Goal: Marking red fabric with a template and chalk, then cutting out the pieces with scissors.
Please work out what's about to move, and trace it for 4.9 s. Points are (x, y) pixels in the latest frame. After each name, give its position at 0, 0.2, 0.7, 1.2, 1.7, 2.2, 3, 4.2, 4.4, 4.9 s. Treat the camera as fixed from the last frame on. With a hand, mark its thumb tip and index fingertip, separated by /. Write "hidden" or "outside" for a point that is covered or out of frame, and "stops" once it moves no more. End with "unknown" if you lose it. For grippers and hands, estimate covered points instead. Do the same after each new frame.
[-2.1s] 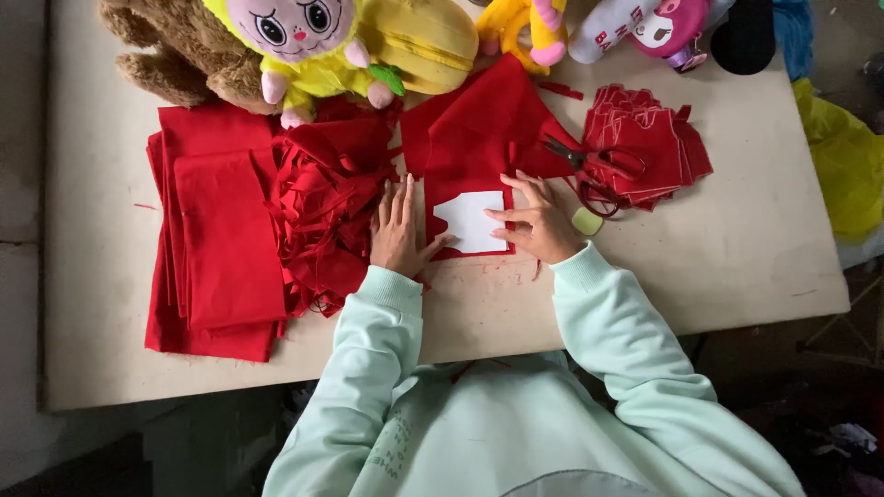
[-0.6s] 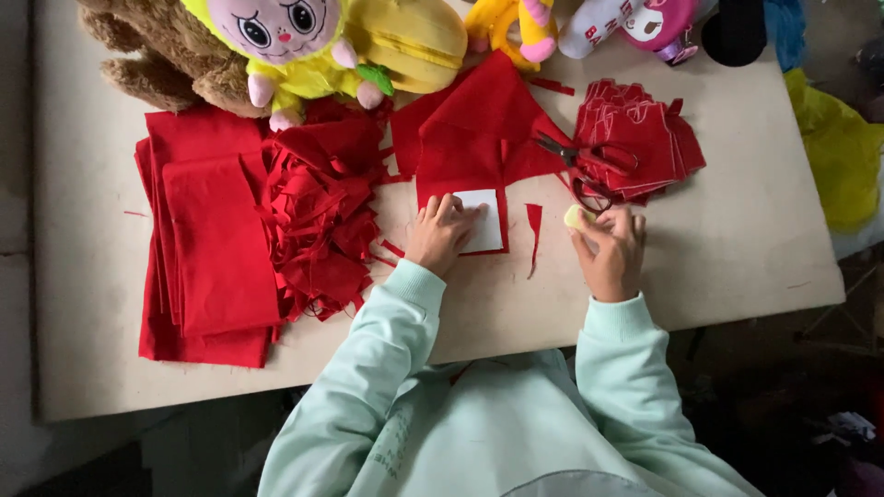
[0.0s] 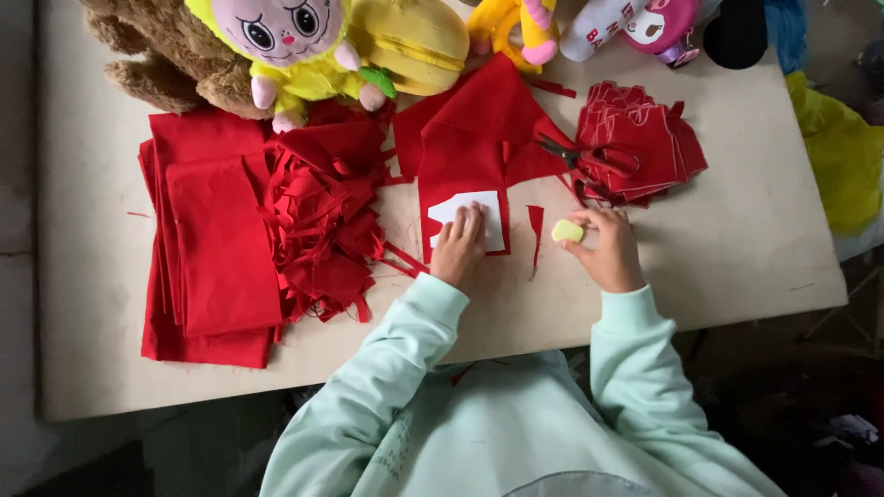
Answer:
yellow tailor's chalk: (568, 232) (566, 231) (505, 175) (496, 181) (486, 182) (468, 184) (447, 191) (424, 202) stops
left hand: (475, 235)/(485, 209) (474, 236)/(483, 209) (498, 245)/(483, 210) (493, 243)/(484, 208) (492, 246)/(484, 210) (494, 244)/(483, 211) (487, 249)/(482, 217) (494, 245)/(485, 217) stops
right hand: (563, 247)/(568, 218) (561, 243)/(563, 225) (509, 178)/(508, 171) (499, 186)/(497, 179) (487, 186)/(489, 182) (474, 187)/(478, 185) (454, 189)/(459, 189) (429, 203)/(433, 201) (428, 200)/(428, 205) (426, 194)/(425, 202)

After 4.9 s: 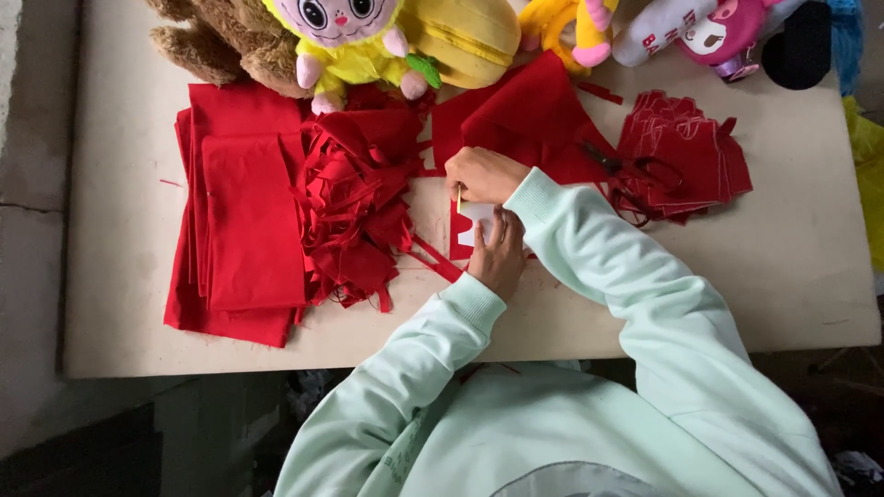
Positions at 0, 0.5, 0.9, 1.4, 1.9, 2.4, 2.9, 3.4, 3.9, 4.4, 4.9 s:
yellow tailor's chalk: (459, 200) (460, 194) (460, 206) (460, 207) (461, 203) (498, 167) (543, 182) (528, 183) (542, 188) (544, 204) (544, 227)
right hand: (462, 191)/(460, 199) (466, 185)/(466, 195) (462, 198)/(463, 207) (464, 197)/(463, 207) (464, 195)/(462, 204) (500, 171)/(500, 167) (544, 183)/(532, 171) (532, 187)/(521, 178) (540, 191)/(542, 179) (542, 208)/(547, 198) (543, 230)/(546, 222)

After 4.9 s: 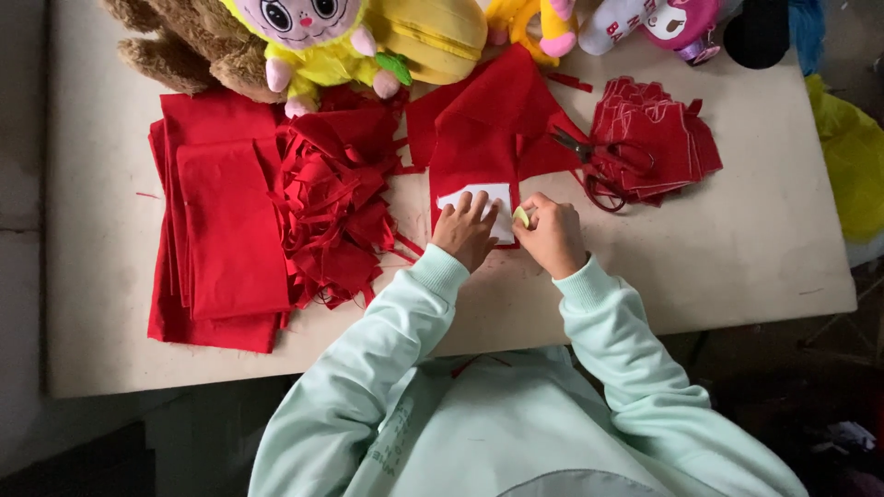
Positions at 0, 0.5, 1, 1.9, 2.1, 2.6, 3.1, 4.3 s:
yellow tailor's chalk: (521, 217) (523, 232) (526, 232) (510, 242) (500, 243) (471, 246) (495, 231) (479, 243)
left hand: (495, 240)/(496, 208) (490, 239)/(497, 206) (473, 227)/(495, 207) stops
right hand: (519, 220)/(522, 212) (520, 236)/(523, 228) (534, 238)/(528, 229) (516, 246)/(514, 245) (507, 246)/(502, 244) (477, 246)/(476, 245) (499, 235)/(497, 235) (483, 248)/(482, 247)

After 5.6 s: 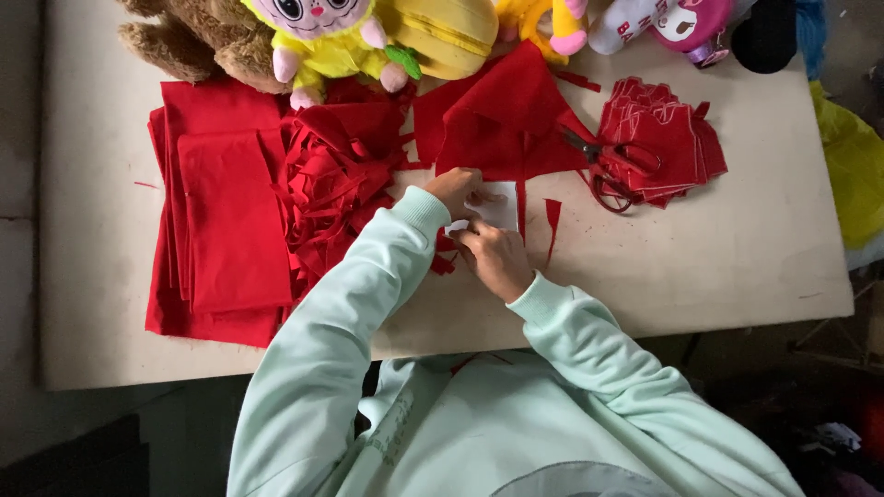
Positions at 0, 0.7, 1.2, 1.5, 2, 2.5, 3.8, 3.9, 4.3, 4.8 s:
yellow tailor's chalk: (457, 237) (486, 224) (524, 171) (464, 197) (441, 228) (439, 223) (438, 222) (437, 220) (440, 219) (447, 218)
left hand: (479, 218)/(491, 201) (475, 216)/(497, 199) (485, 225)/(494, 206) (511, 241)/(497, 213) (508, 252)/(495, 233) (513, 245)/(497, 233) (518, 255)/(505, 232) stops
right hand: (459, 242)/(462, 246) (487, 228)/(487, 229) (525, 176)/(531, 165) (467, 194)/(460, 195) (444, 222)/(437, 229) (443, 218)/(441, 224) (445, 223)/(445, 228) (446, 221)/(446, 226) (451, 216)/(450, 222) (459, 210)/(456, 216)

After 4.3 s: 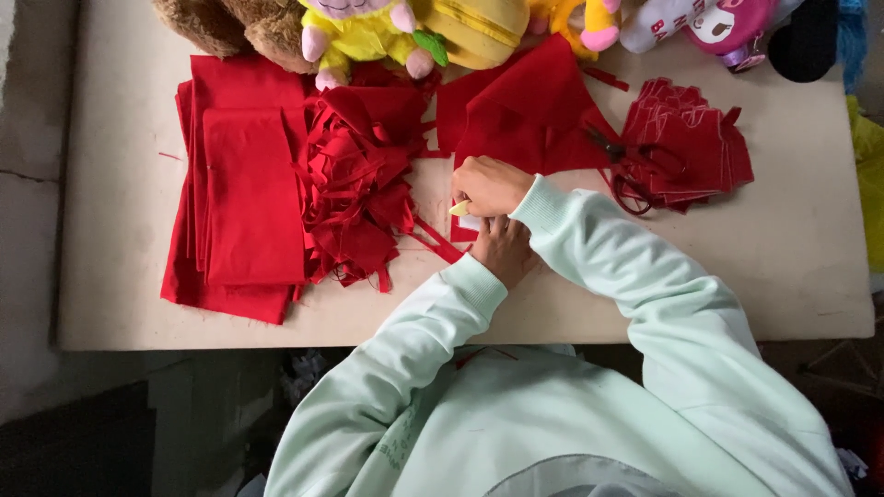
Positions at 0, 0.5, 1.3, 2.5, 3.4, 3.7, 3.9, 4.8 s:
yellow tailor's chalk: (460, 208) (466, 208) (461, 201) (458, 186) (470, 191) (476, 200) stops
right hand: (472, 206)/(470, 212) (479, 201)/(476, 207) (467, 189)/(467, 193) (460, 191)/(456, 186) (473, 192)/(473, 191) (484, 191)/(480, 195) stops

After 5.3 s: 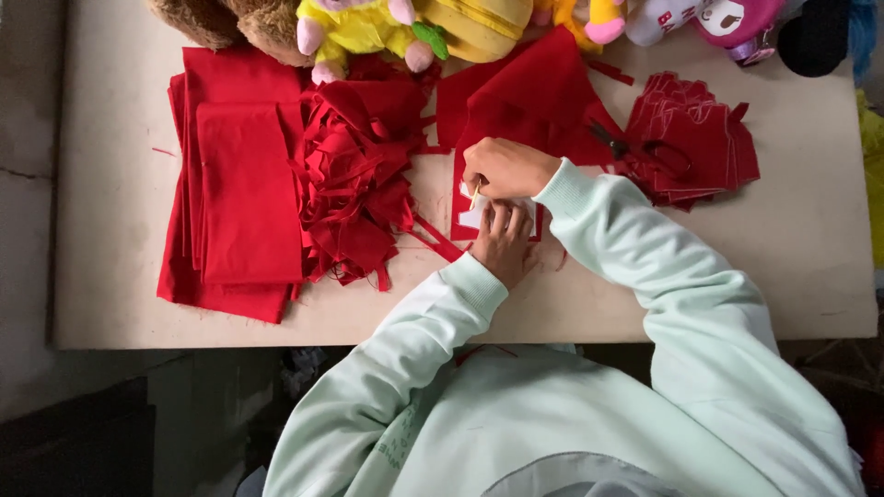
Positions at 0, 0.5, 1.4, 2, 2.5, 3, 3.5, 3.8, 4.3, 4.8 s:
yellow tailor's chalk: (477, 193) (491, 168) (578, 240) stops
white paper template: (497, 203) (497, 203) (430, 168) stops
red-handled scissors: (634, 155) (634, 155) (634, 155) (630, 157) (629, 160) (629, 202) (607, 204) (609, 198) (606, 198) (598, 188)
left hand: (535, 251)/(524, 212) (533, 250)/(524, 206) (460, 218)/(439, 179) (467, 186)/(467, 145) (474, 168)/(481, 153) (488, 205)/(499, 176) (518, 242)/(533, 204) (514, 233)/(526, 201) (523, 243)/(539, 215) (528, 245)/(545, 218)
right hand: (485, 187)/(479, 196) (496, 175)/(481, 151) (621, 195)/(620, 191) (624, 184)/(642, 151) (630, 184)/(641, 152) (634, 224)/(629, 199) (610, 218)/(614, 217) (602, 212)/(617, 218) (605, 210)/(612, 211) (601, 197)/(604, 201)

